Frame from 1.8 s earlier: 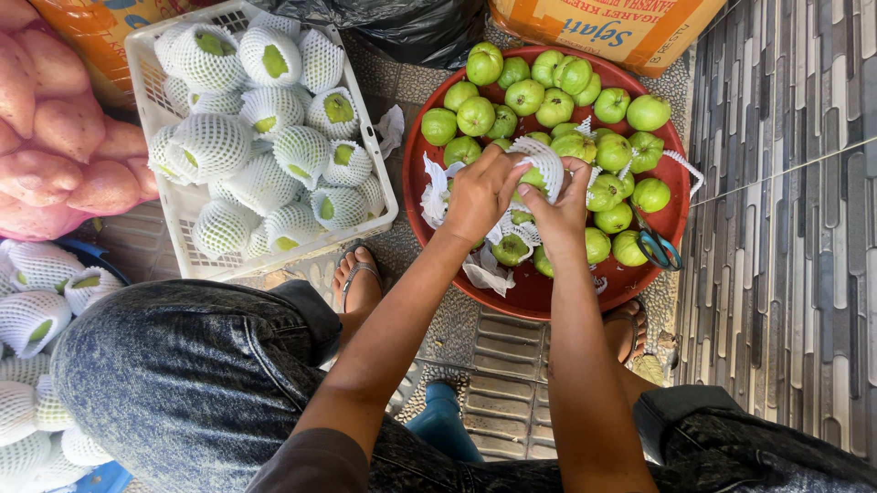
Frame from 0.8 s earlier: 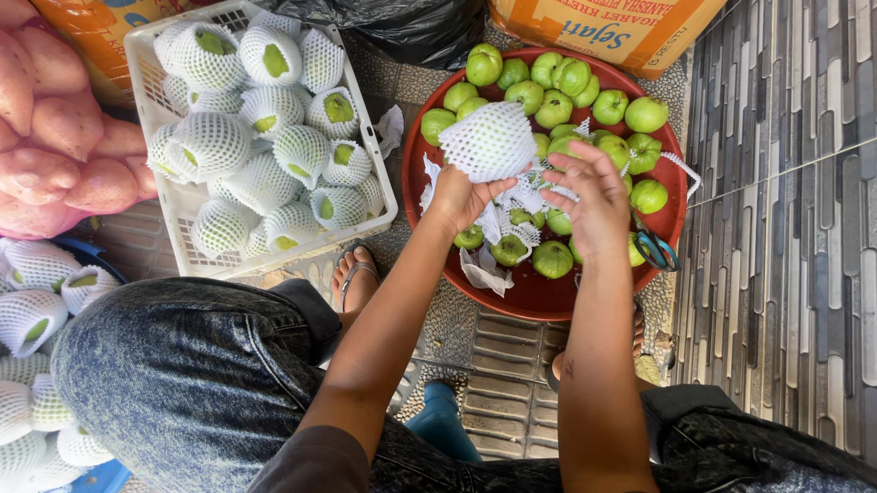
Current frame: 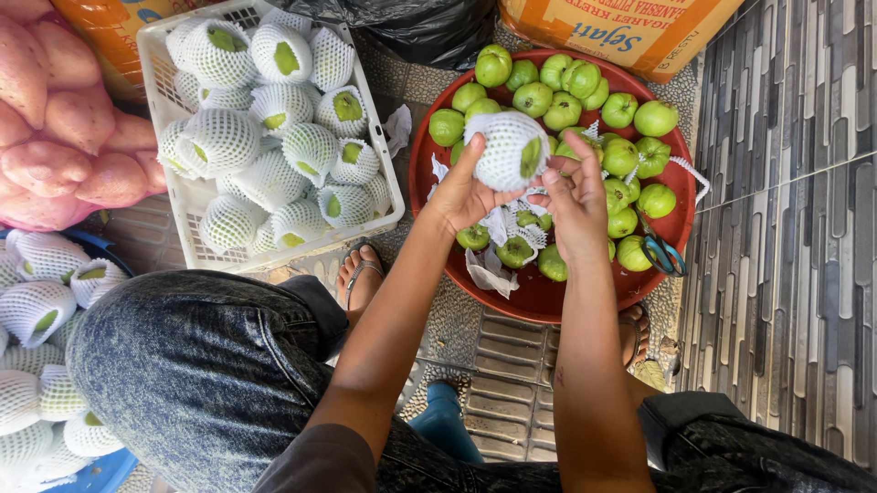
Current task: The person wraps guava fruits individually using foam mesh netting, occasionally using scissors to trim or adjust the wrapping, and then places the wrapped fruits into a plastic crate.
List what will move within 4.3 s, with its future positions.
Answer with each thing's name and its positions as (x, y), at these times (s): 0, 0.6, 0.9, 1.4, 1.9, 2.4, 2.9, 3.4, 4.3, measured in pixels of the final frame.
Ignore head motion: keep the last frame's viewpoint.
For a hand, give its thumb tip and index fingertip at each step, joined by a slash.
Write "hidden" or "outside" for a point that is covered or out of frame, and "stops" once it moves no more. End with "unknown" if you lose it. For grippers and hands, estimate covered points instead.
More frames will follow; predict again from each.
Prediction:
guava wrapped in white foam net: (507, 151) (558, 163) (562, 156) (540, 159) (374, 159) (370, 194) stops
green guava: (552, 263) (552, 263) (552, 263) (552, 263) (552, 263) (552, 263) (524, 248) (575, 236) (602, 234)
left hand: (487, 129)/(513, 141) (555, 157)/(563, 130) (560, 169)/(567, 158) (539, 169)/(555, 150) (391, 184)/(376, 134) (403, 156)/(374, 119) unknown
right hand: (549, 168)/(564, 135) (536, 180)/(571, 139) (543, 171)/(583, 136) (536, 173)/(570, 144) (584, 171)/(588, 155) (502, 265)/(533, 235) (550, 253)/(542, 246) (613, 229)/(576, 210) (621, 212)/(576, 189)

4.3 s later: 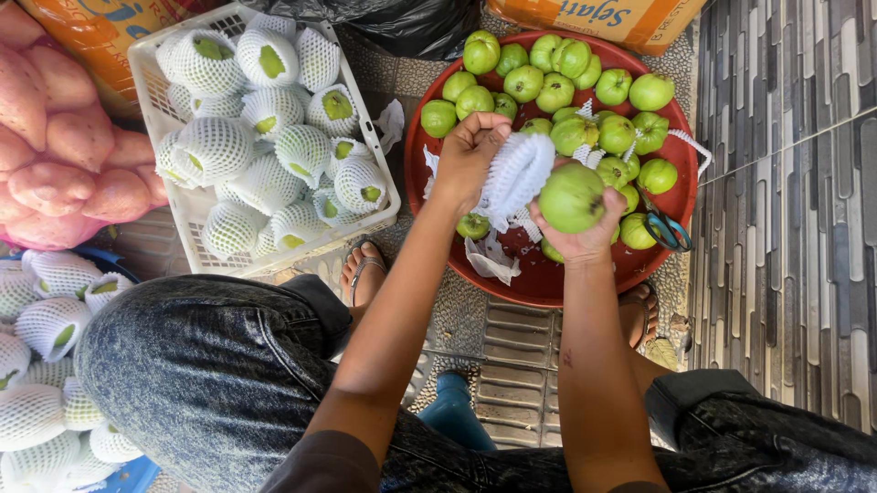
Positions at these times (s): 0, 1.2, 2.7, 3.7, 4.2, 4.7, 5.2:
green guava: (571, 199) (541, 170) (486, 192) (539, 163) (515, 177) (498, 218) (544, 176)
white foam net sleeve: (513, 175) (517, 181) (512, 152) (531, 129) (509, 153) (505, 166) (547, 138)
left hand: (510, 128)/(510, 123) (508, 144)/(528, 133) (507, 136)/(510, 139) (536, 158)/(531, 127) (508, 140)/(507, 130) (517, 145)/(519, 135) (559, 167)/(564, 167)
right hand: (612, 186)/(564, 166) (588, 157)/(552, 143) (521, 212)/(539, 143) (564, 158)/(571, 142) (543, 182)/(560, 137) (542, 218)/(528, 166) (570, 170)/(564, 134)

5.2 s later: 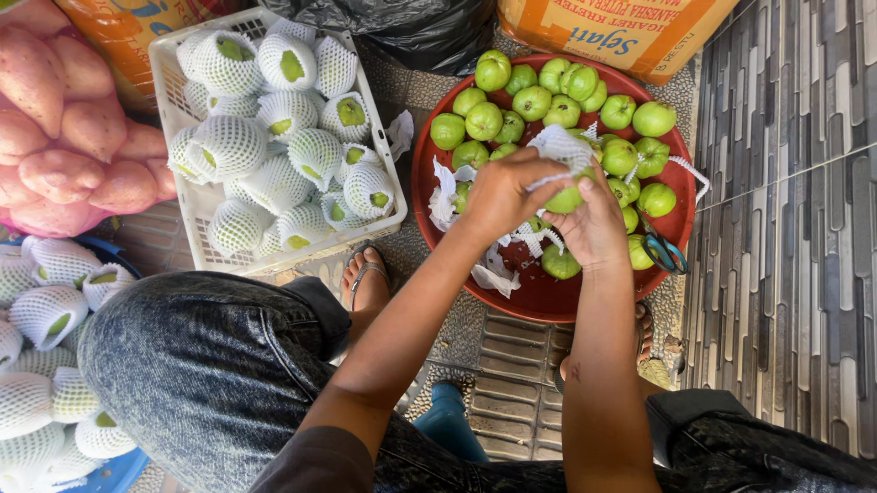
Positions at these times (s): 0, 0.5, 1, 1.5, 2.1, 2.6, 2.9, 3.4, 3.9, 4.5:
green guava: (566, 185) (578, 175) (542, 211) (551, 167) (550, 160) (554, 166) (559, 168) (564, 166) (537, 153) (594, 146)
white foam net sleeve: (559, 152) (577, 165) (537, 204) (551, 164) (556, 157) (571, 147) (578, 147) (569, 148) (536, 144) (589, 150)
left hand: (571, 180)/(576, 180) (567, 197)/(574, 196) (530, 139)/(524, 152) (511, 139)/(511, 133) (542, 139)/(537, 128) (540, 147)/(542, 137) (539, 142)/(540, 138) (550, 165)/(546, 125) (517, 149)/(511, 123) (549, 177)/(563, 157)
right hand: (579, 184)/(573, 150) (604, 178)/(592, 148) (604, 185)/(576, 149) (594, 165)/(560, 140) (538, 188)/(556, 151) (530, 182)/(570, 148) (531, 181)/(577, 153) (546, 185)/(582, 163) (579, 159)/(587, 130) (588, 160)/(621, 144)

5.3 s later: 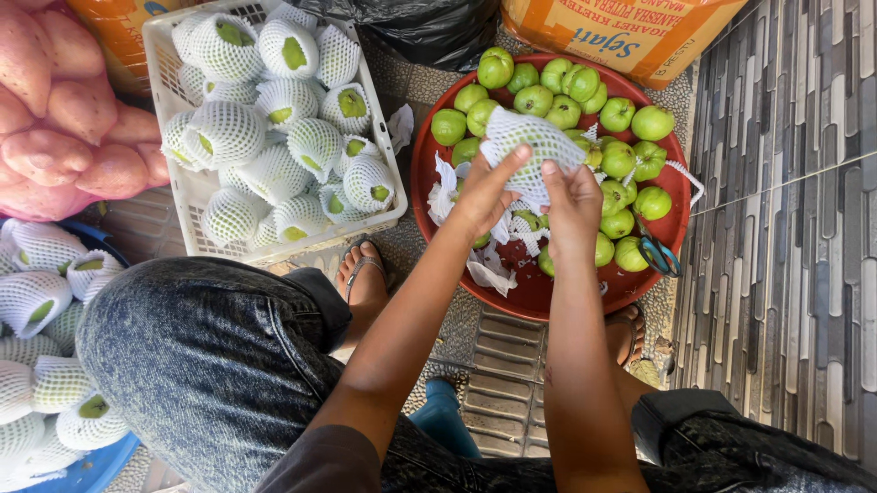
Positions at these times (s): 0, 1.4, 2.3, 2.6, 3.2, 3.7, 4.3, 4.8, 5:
green guava: (529, 152) (540, 178) (509, 166) (500, 167) (494, 158) (466, 112) (492, 133) (492, 138) (496, 143)
white foam net sleeve: (530, 152) (538, 178) (525, 170) (517, 167) (511, 157) (484, 113) (508, 137) (505, 145) (511, 149)
scissors with blue and black handles: (652, 246) (652, 246) (652, 246) (649, 247) (654, 262) (525, 230) (534, 210) (524, 221) (535, 212)
left hand: (525, 142)/(518, 133) (508, 156)/(514, 158) (524, 144)/(511, 128) (501, 134)/(498, 134) (511, 140)/(489, 139) (486, 112)/(458, 91) (516, 141)/(492, 107) (511, 145)/(492, 114) (516, 151)/(499, 121)
right hand: (553, 156)/(547, 175) (579, 182)/(552, 158) (565, 170)/(570, 167) (661, 208)/(660, 208) (652, 275)/(666, 276) (544, 269)/(502, 244) (533, 228)/(512, 229) (537, 237)/(498, 237) (536, 228)/(507, 235)

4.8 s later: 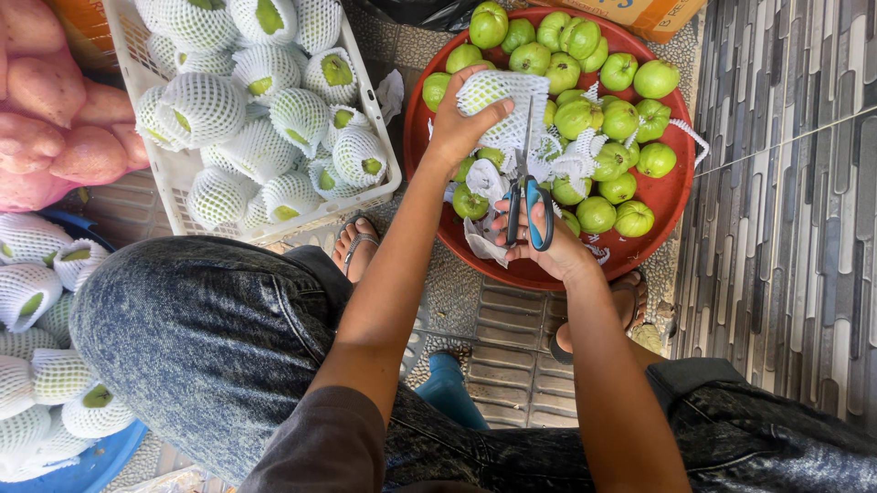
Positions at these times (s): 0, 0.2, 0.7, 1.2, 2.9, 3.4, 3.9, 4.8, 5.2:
green guava: (488, 100) (493, 105) (478, 96) (501, 118) hidden (337, 88) stops
white foam net sleeve: (503, 107) (509, 111) (493, 99) (517, 124) hidden (337, 88) stops
scissors with blue and black handles: (525, 188) (536, 178) (531, 192) (543, 168) (651, 220) (655, 207) stops
white foam net sleeve: hidden hidden hidden hidden hidden hidden (546, 145) (498, 194) (492, 162)
left hand: (509, 106)/(487, 73) (515, 113)/(495, 80) (498, 95)/(477, 70) (521, 127)/(509, 88) unknown
right hand: (539, 205)/(497, 206) (538, 195)/(508, 204) (539, 194)/(504, 218) (535, 173)/(523, 202) (690, 198)/(691, 202) (686, 114)/(691, 102) (572, 117)/(564, 97) (535, 137)/(535, 148) (538, 143)/(534, 147)

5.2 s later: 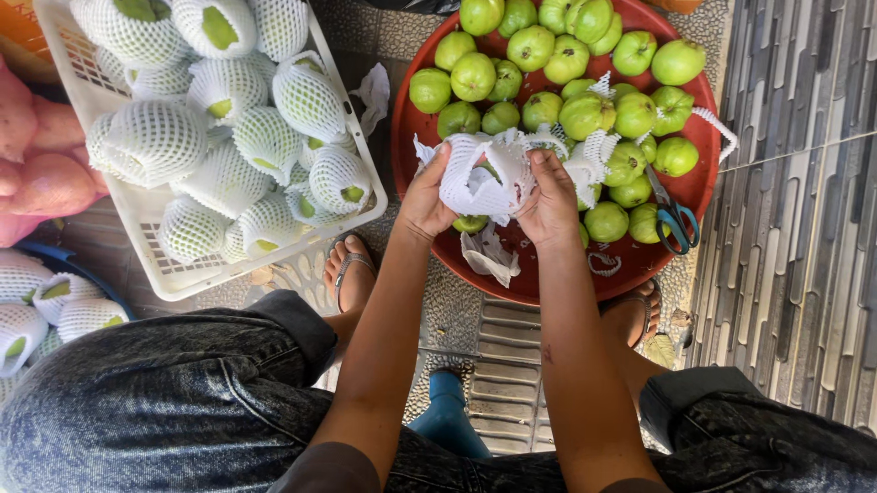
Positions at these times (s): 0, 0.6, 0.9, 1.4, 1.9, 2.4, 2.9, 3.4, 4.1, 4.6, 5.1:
white foam net sleeve: (485, 175) (409, 170) (434, 170) (437, 159) (597, 241) (566, 190) (534, 151) (563, 122) (574, 166) (608, 149) (627, 158)
green guava: (580, 234) (580, 234) (580, 234) (560, 239) (546, 193) (544, 267) (563, 198) (571, 187) (553, 204) (610, 157) (635, 171)
left hand: (453, 144)/(471, 147) (439, 151)/(449, 150) (444, 154)/(453, 154) (436, 140)/(446, 142) (584, 193)/(591, 191) (546, 147)/(546, 147) (508, 170)/(487, 132) (566, 169)/(569, 133) (562, 152)/(567, 134) (592, 202)/(606, 184) (565, 219)/(578, 210)
right hand: (537, 152)/(532, 156) (607, 192)/(639, 151) (604, 188)/(624, 141) (548, 254)/(559, 225) (584, 187)/(559, 169) (566, 232)/(568, 157) (572, 180)/(602, 140) (564, 190)/(616, 124) (541, 185)/(587, 132) (578, 177)/(643, 138) (565, 173)/(628, 123)

